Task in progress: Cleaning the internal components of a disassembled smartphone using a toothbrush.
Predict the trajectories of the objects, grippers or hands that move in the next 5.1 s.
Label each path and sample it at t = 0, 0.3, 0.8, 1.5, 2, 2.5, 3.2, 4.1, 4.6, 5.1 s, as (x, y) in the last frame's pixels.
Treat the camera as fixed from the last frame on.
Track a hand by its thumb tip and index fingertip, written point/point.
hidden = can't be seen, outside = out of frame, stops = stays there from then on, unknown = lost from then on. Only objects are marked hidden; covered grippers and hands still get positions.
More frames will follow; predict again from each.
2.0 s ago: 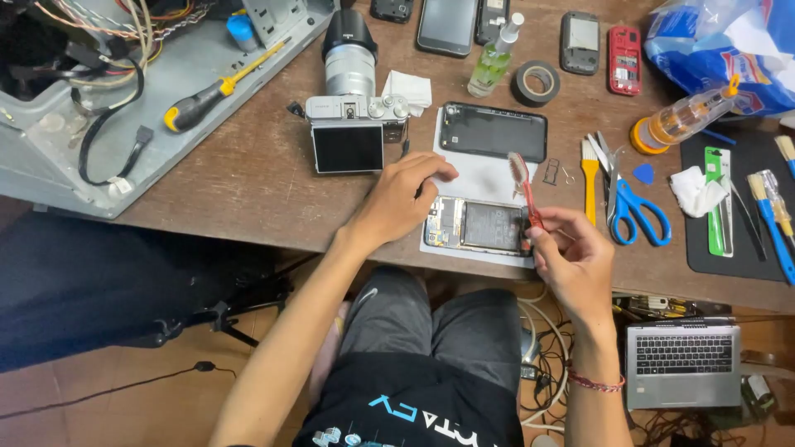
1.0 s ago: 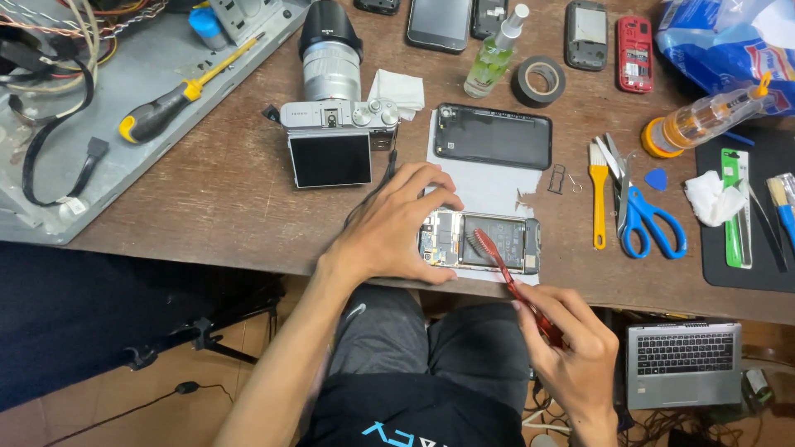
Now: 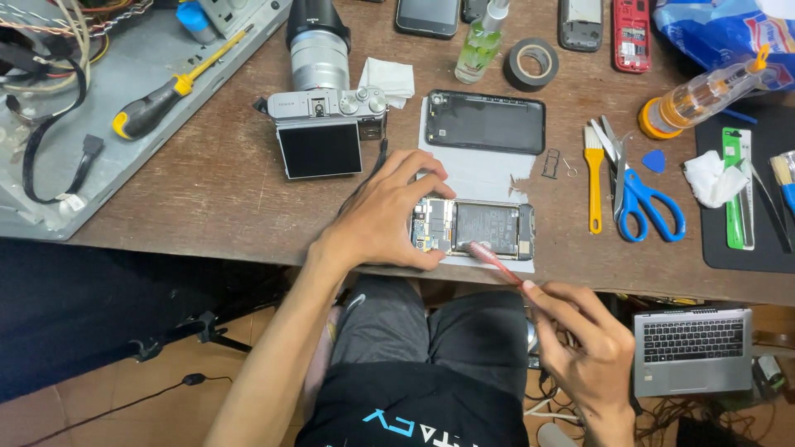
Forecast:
red toothbrush: (519, 284) (538, 281) (540, 281) (573, 277) (570, 288) (566, 290) (582, 294) (568, 297) (563, 270) (596, 271)
left hand: (437, 258)/(450, 200) (438, 256)/(448, 200) (439, 257)/(446, 202) (440, 258)/(447, 203) (440, 257)/(447, 202) (441, 256)/(447, 202) (440, 256)/(447, 203) (439, 257)/(447, 203) (441, 255)/(446, 204) (512, 264)/(519, 182)
right hand: (532, 303)/(527, 288) (556, 302)/(549, 288) (552, 302)/(549, 287) (583, 295)/(582, 281) (582, 306)/(578, 292) (576, 308)/(573, 297) (593, 313)/(593, 294) (576, 318)/(573, 304) (569, 292)/(568, 276) (602, 297)/(606, 276)

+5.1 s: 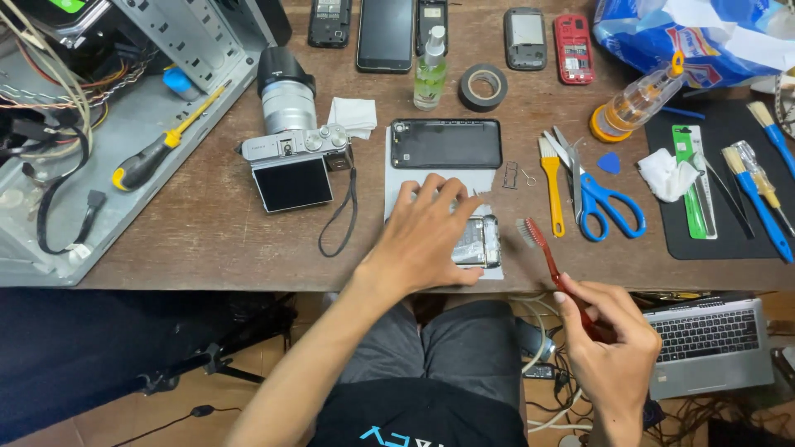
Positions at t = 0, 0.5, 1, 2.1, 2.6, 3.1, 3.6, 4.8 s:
red toothbrush: (555, 273) (562, 273) (532, 224) (514, 192) (537, 223) (560, 273) (545, 277) (512, 233)
opened smartphone with exposed internals: (450, 240) (454, 240) (468, 231) (472, 210) (458, 215) (454, 212) (448, 212) (439, 200)
left hand: (480, 273)/(477, 197) (480, 276)/(466, 219) (487, 261)/(485, 198) (493, 237)/(474, 167) (488, 246)/(457, 152) (490, 255)/(445, 152) (488, 255)/(445, 152) (474, 234)/(429, 152)
right hand: (562, 297)/(565, 277) (566, 293)/(567, 275) (498, 257)/(510, 232) (529, 225)/(519, 188) (560, 240)/(533, 219) (597, 295)/(567, 263) (579, 307)/(554, 271) (545, 263)/(520, 226)

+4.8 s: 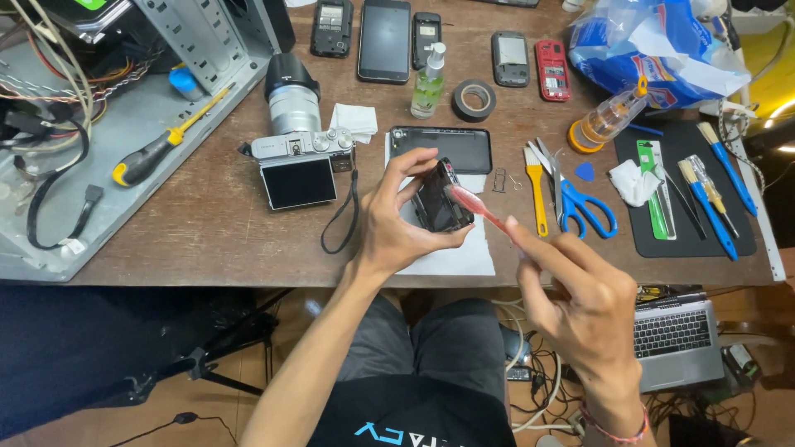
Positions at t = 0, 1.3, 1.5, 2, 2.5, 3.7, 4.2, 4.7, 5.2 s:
red toothbrush: (507, 227) (515, 209) (534, 257) (517, 223) (519, 212) (518, 214) (523, 207) (522, 204) (493, 184)
opened smartphone with exposed internals: (440, 199) (452, 209) (452, 207) (454, 208) (458, 208) (438, 189) (449, 195) (443, 205) (438, 207)
left hand: (471, 229)/(432, 154) (477, 237)/(447, 162) (486, 237)/(450, 165) (480, 235)/(449, 166) (481, 233)/(453, 166) (474, 217)/(420, 145) (472, 193)/(415, 142) (438, 184)/(433, 150) (434, 182)/(430, 146)
right hand: (535, 254)/(515, 221) (547, 233)/(518, 209) (568, 282)/(542, 247) (551, 250)/(523, 212) (558, 240)/(527, 204) (484, 245)/(490, 228) (465, 228)/(474, 224) (463, 231)/(476, 220) (514, 207)/(494, 181)

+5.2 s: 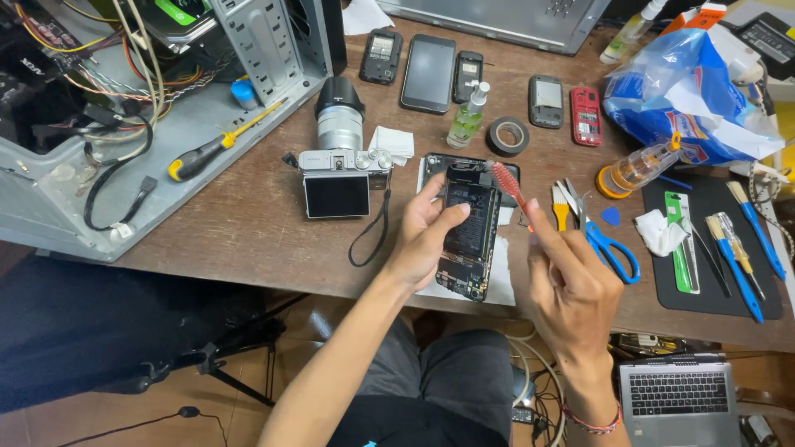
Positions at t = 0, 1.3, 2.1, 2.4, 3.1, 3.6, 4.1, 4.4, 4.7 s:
red toothbrush: (528, 216) (508, 266) (558, 226) (536, 214) (543, 210) (541, 195) (564, 154) (595, 126) (562, 113)
opened smartphone with exposed internals: (470, 232) (451, 232) (456, 244) (460, 248) (466, 244) (473, 229) (485, 182) (483, 158) (494, 148)
left hand: (469, 208)/(469, 173) (448, 204)/(458, 176) (456, 214)/(470, 188) (461, 215)/(473, 192) (464, 212)/(481, 185) (472, 196)/(489, 171) (486, 148)/(503, 118) (485, 124)/(501, 95) (497, 112)/(515, 91)
right hand: (546, 240)/(530, 214) (524, 293)/(517, 257) (566, 229)/(548, 224) (533, 206)/(529, 223) (547, 196)/(546, 220) (546, 183)/(544, 205) (573, 137)/(567, 163) (604, 107)/(589, 127) (571, 97)/(566, 125)

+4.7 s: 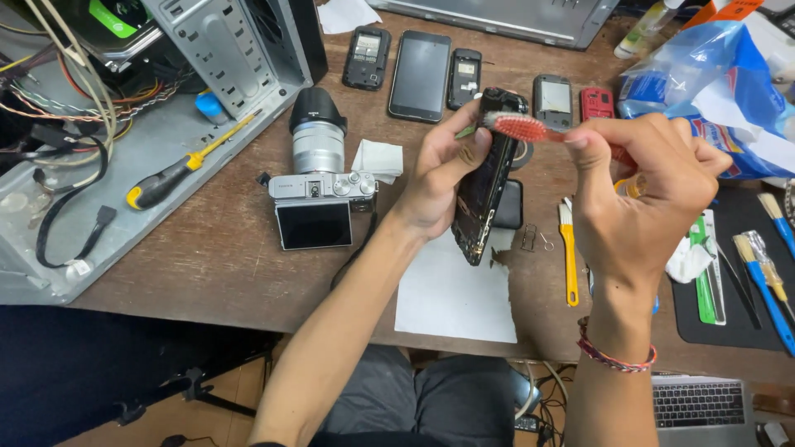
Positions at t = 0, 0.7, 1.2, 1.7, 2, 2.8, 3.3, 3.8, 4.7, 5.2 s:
red toothbrush: (566, 138) (579, 127) (570, 131) (548, 133) (567, 129) (557, 144) (552, 155) (546, 164) (549, 172) (550, 170)
opened smartphone with exposed internals: (486, 176) (482, 161) (472, 160) (472, 163) (468, 164) (467, 164) (464, 164) (474, 172) (465, 166) (466, 169)
left hand: (487, 137)/(510, 107) (482, 122)/(504, 93) (470, 118)/(493, 91) (471, 122)/(490, 96) (468, 122)/(488, 93) (467, 120)/(489, 85) (467, 118)/(485, 92) (480, 125)/(500, 106) (466, 118)/(486, 100) (470, 123)/(487, 107)
right hand: (577, 120)/(571, 152) (592, 109)/(578, 138) (582, 114)/(567, 140) (557, 121)/(548, 145) (576, 118)/(565, 140) (565, 137)/(554, 154) (561, 147)/(552, 169) (552, 157)/(543, 174) (555, 165)/(546, 183) (556, 164)/(549, 183)

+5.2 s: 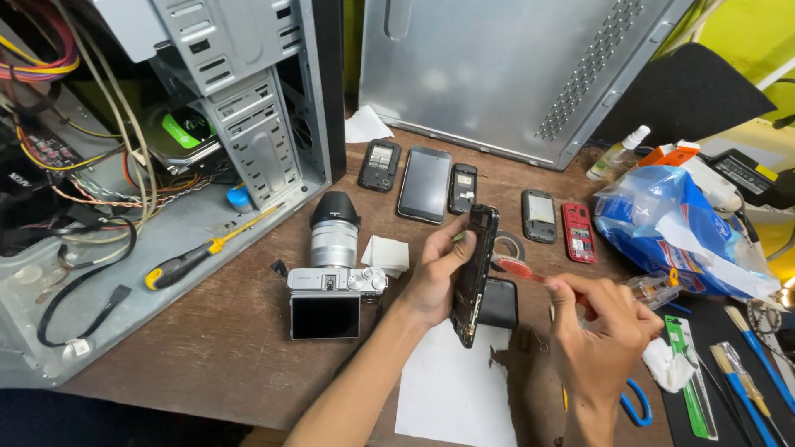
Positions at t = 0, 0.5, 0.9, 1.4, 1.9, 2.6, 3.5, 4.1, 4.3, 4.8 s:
red toothbrush: (547, 282) (555, 293) (543, 294) (555, 301) (553, 311) (525, 326) (513, 331) (508, 341) stops
opened smartphone with exposed internals: (473, 274) (475, 277) (470, 272) (472, 275) (471, 274) (473, 273) (463, 265) (456, 257) stops
left hand: (478, 237)/(490, 223) (478, 236)/(493, 219) (474, 233)/(487, 220) (477, 236)/(488, 216) (474, 232)/(486, 220) (476, 232)/(486, 219) (465, 225)/(477, 220) (453, 219)/(461, 219) (454, 220)/(465, 221) (455, 219)/(467, 225)
right hand: (552, 278)/(547, 294) (563, 290)/(556, 301) (550, 289)/(547, 304) (564, 294)/(556, 309) (558, 306)/(551, 319) (530, 316)/(523, 332) (524, 321)/(517, 342) (512, 333)/(506, 351) (509, 331)/(499, 353) (504, 330)/(499, 347)

